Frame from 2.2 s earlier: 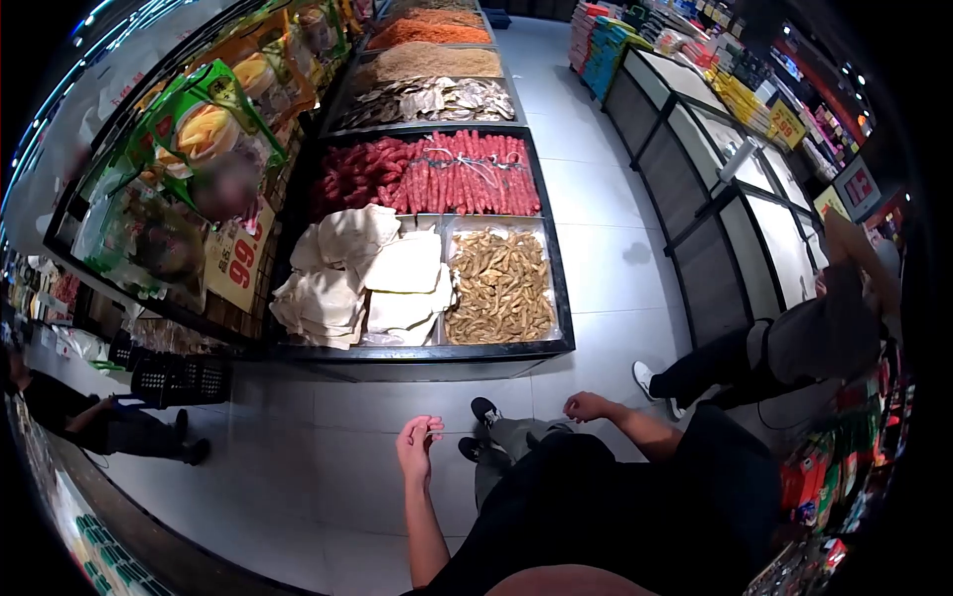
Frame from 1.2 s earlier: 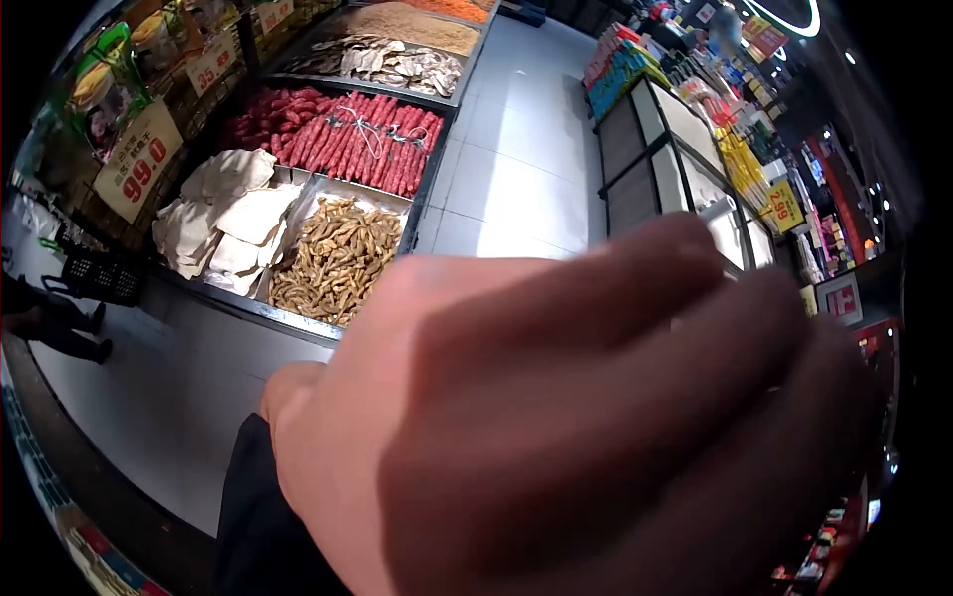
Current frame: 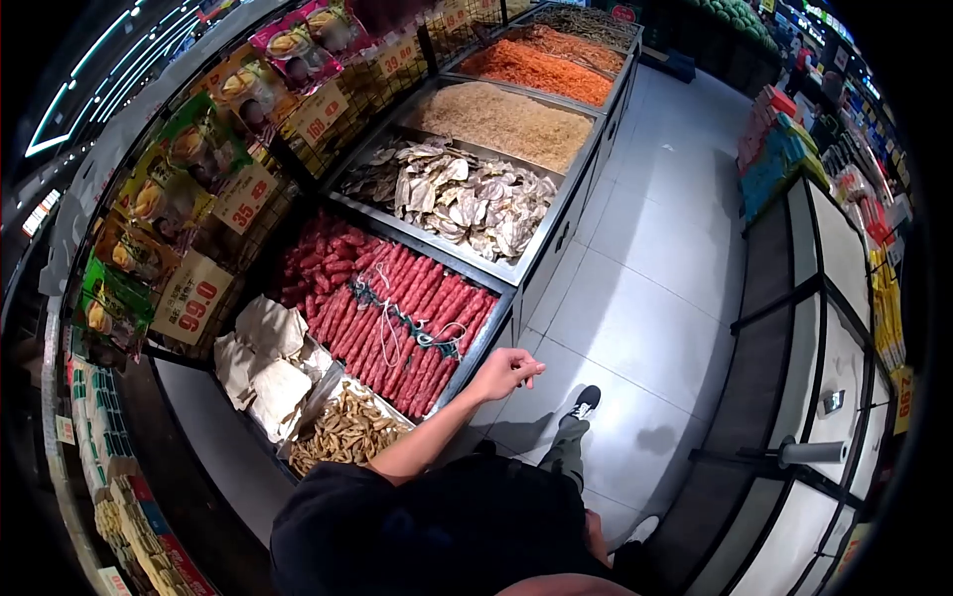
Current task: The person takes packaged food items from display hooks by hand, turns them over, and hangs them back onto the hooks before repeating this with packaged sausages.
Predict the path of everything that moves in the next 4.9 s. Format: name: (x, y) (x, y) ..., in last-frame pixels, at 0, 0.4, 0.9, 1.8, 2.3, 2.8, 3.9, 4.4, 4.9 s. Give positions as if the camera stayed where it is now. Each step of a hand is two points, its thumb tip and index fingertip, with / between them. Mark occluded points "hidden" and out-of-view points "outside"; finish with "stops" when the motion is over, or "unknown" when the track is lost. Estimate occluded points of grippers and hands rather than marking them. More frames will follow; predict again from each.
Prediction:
left hand: (541, 366)/(535, 377) (604, 369)/(587, 372) (611, 251)/(601, 265) (618, 137)/(615, 143) (621, 123)/(618, 125) (610, 126)/(608, 130) (449, 33)/(444, 39) (390, 23)/(375, 25) (393, 15)/(377, 13)
right hand: (581, 509)/(576, 509) (673, 396)/(669, 396) (702, 261)/(690, 256) (645, 119)/(641, 120) (631, 105)/(626, 106) (633, 115)/(628, 116) (607, 98)/(603, 100) (602, 99)/(599, 101) (596, 93)/(593, 95)

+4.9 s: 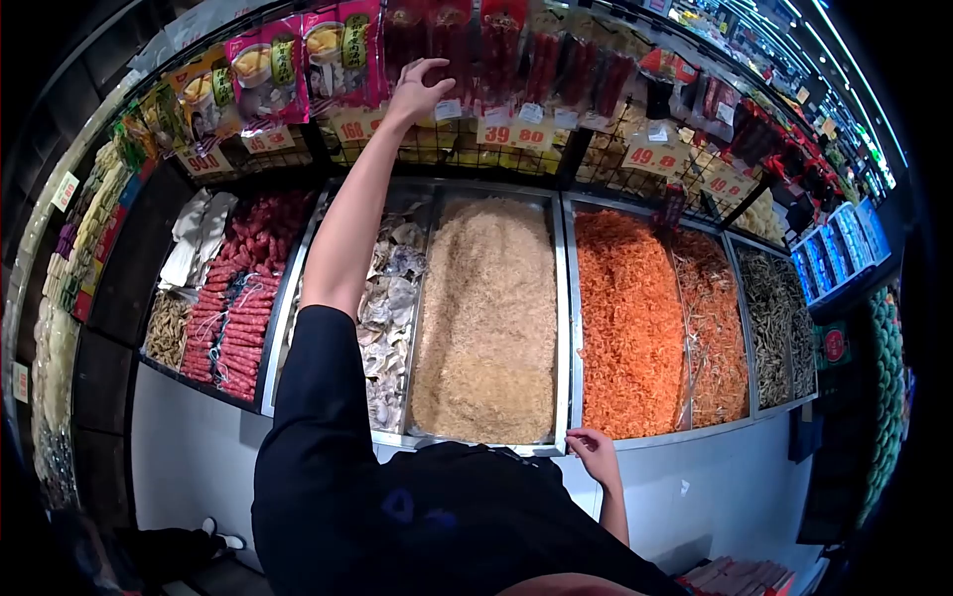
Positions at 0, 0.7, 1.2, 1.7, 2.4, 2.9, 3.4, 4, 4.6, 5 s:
red sausage packet: (450, 52) (454, 49) (445, 80) (560, 363) (595, 389) (596, 377) (605, 323) (582, 365) (586, 361) (591, 348)
red sausage packet: (500, 57) (500, 57) (500, 57) (500, 57) (500, 51) (515, 98) (574, 344) (599, 370) (603, 362) (608, 348)
red sausage packet: hidden hidden hidden hidden hidden hidden (503, 52) (503, 52) (509, 74) (496, 160)
left hand: (453, 82)/(444, 63) (469, 78)/(463, 64) (437, 73)/(436, 54) (543, 364)/(550, 355) (511, 91)/(504, 68) (510, 107)/(514, 97) (552, 361)/(558, 343) (510, 96)/(510, 76) (514, 72)/(512, 60) (495, 192)/(493, 161)
right hand: (570, 442)/(569, 437) (568, 448)/(567, 443) (564, 438)/(562, 433) (548, 384)/(548, 367) (582, 407)/(583, 394) (580, 399)/(581, 383) (568, 362)/(564, 353) (594, 385)/(585, 368) (602, 378)/(590, 362) (606, 365)/(594, 350)

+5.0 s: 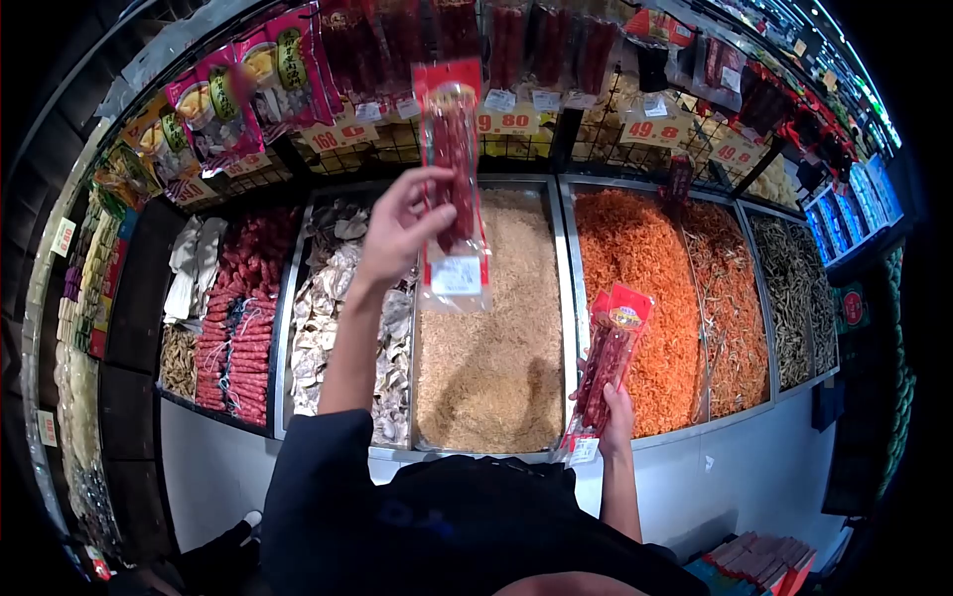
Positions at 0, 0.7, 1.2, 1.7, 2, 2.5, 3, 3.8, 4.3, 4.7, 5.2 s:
red sausage packet: (608, 370) (516, 369) (539, 384) (557, 419) (573, 418) (577, 418) (558, 407) hidden hidden hidden hidden
red sausage packet: (453, 179) (552, 372) (564, 385) (580, 422) (596, 421) (598, 419) (583, 412) hidden hidden hidden hidden
red sausage packet: (399, 42) (399, 42) (399, 42) (399, 42) (394, 44) (416, 54) (336, 173) (510, 389) (556, 390) (576, 400) (588, 412)
left hand: (457, 217)/(453, 177) (525, 398)/(515, 352) (530, 404)/(534, 373) (408, 92)/(395, 75) (413, 58)/(378, 42) (427, 52)/(417, 49) (358, 143)/(381, 131) (502, 387)/(506, 364) (522, 394)/(529, 381) (492, 250)/(488, 239) (481, 67)/(477, 55)
right hand: (607, 384)/(596, 363) (552, 385)/(558, 360) (568, 390)/(568, 371) (588, 418)/(565, 405) (608, 420)/(585, 405) (605, 420)/(588, 403) (584, 415)/(568, 399) (513, 397)/(529, 365) (560, 389)/(547, 372) (584, 397)/(564, 373) (592, 410)/(575, 386)

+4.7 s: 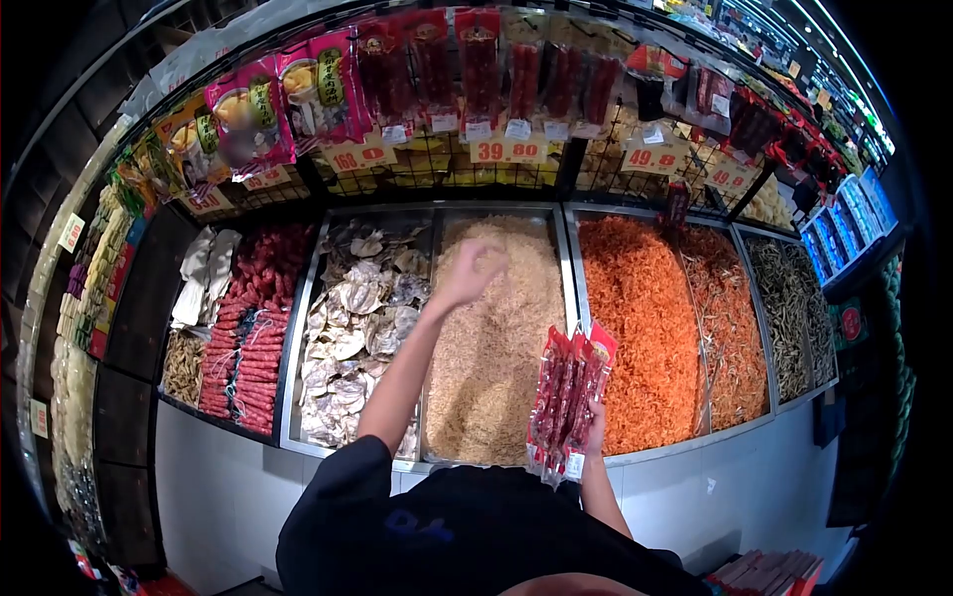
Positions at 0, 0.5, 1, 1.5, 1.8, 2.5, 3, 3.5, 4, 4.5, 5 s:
red sausage packet: (585, 399) (596, 413) (596, 414) (590, 417) (591, 421) (591, 415) hidden hidden hidden hidden hidden
red sausage packet: (479, 72) (479, 72) (475, 78) (455, 88) (447, 117) (475, 248) (553, 396) (549, 399) (535, 404) (525, 396) (549, 391)
red sausage packet: hidden hidden (497, 87) (497, 84) (491, 111) (512, 248) (526, 384) (522, 384) (510, 387) (502, 398) (510, 404)
left hand: (506, 264)/(501, 254) (498, 98)/(494, 87) (487, 93)/(487, 86) (476, 92)/(479, 80) (471, 122)/(472, 105) (491, 293)/(452, 223) (521, 419)/(521, 380) (511, 419)/(519, 382) (510, 411)/(523, 394) stops
right hand: (591, 402)/(572, 381) (599, 415)/(582, 394) (600, 414)/(583, 395) (594, 416)/(576, 399) (593, 419)/(575, 401) (589, 419)/(572, 396) (545, 413)/(564, 368) (543, 412)/(556, 368) (529, 420)/(545, 378) (527, 405)/(527, 390) (552, 391)/(543, 384)

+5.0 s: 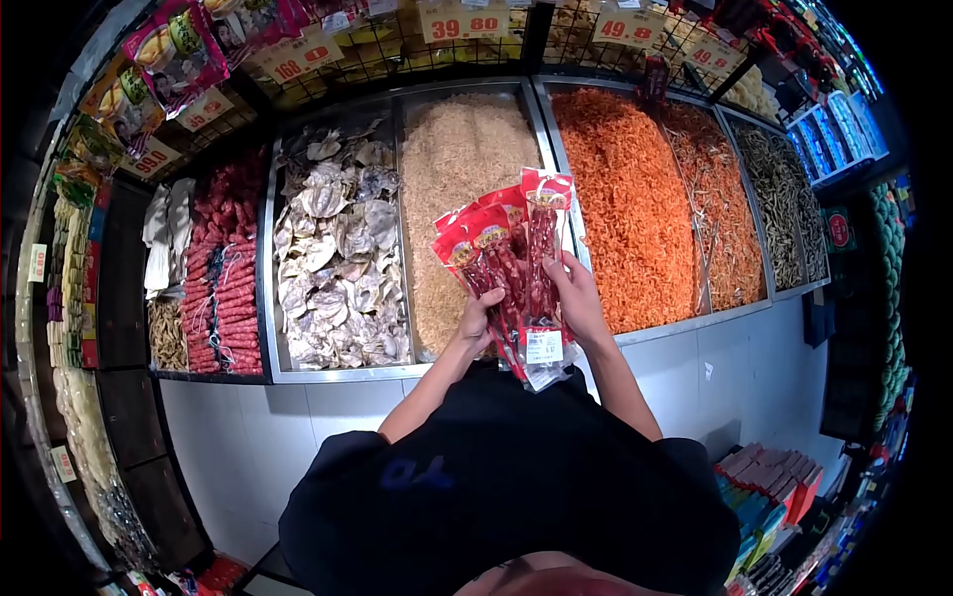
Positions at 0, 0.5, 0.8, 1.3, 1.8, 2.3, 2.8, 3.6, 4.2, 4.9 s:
red sausage packet: (545, 264) (523, 260) (507, 186) outside outside outside outside outside outside outside
red sausage packet: (503, 283) (495, 284) (466, 277) (438, 277) (436, 279) (433, 280) (428, 280) (455, 275) (418, 277) (425, 269)
left hand: (503, 294)/(513, 272) (489, 295)/(501, 273) (453, 297)/(463, 266) (426, 301)/(437, 269) (426, 304)/(437, 274) (425, 307)/(433, 277) (420, 304)/(426, 275) (447, 289)/(454, 266) (409, 302)/(416, 273) (428, 291)/(426, 268)
right hand: (548, 262)/(536, 256) (527, 268)/(522, 262) (516, 190)/(509, 188) outside outside outside (408, 19)/outside (456, 259)/(451, 214) outside (441, 277)/(428, 227)

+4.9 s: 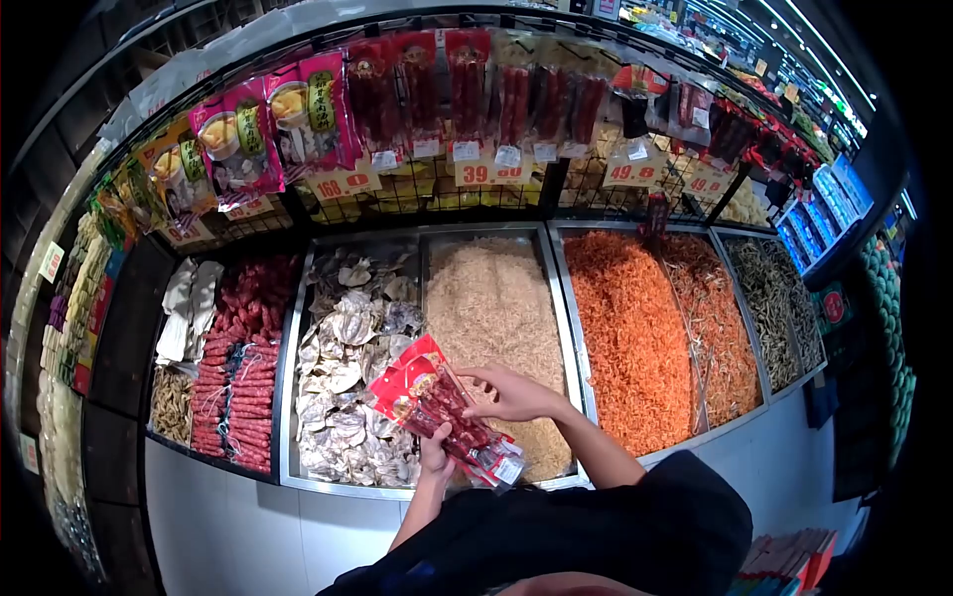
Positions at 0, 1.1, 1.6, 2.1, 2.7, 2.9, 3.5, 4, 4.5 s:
red sausage packet: (451, 410) (433, 139) (427, 135) (420, 137) (418, 122) (417, 106) (416, 97) stops
red sausage packet: hidden (442, 418) (442, 419) (440, 418) (439, 420) (440, 424) (440, 427) (468, 431) (471, 414)
left hand: (450, 428)/(449, 407) (441, 437)/(444, 414) (438, 437)/(439, 414) (439, 436)/(440, 414) (439, 438)/(441, 417) (440, 442)/(442, 419) (440, 443)/(440, 424) (464, 443)/(466, 426) (465, 431)/(463, 413)
right hand: (468, 420)/(457, 374) (422, 147)/(440, 92) (414, 141)/(429, 92) (408, 141)/(424, 88) (405, 123)/(430, 75) (407, 108)/(432, 66) (423, 187)/(422, 160) (478, 457)/(469, 417) (482, 444)/(474, 407)

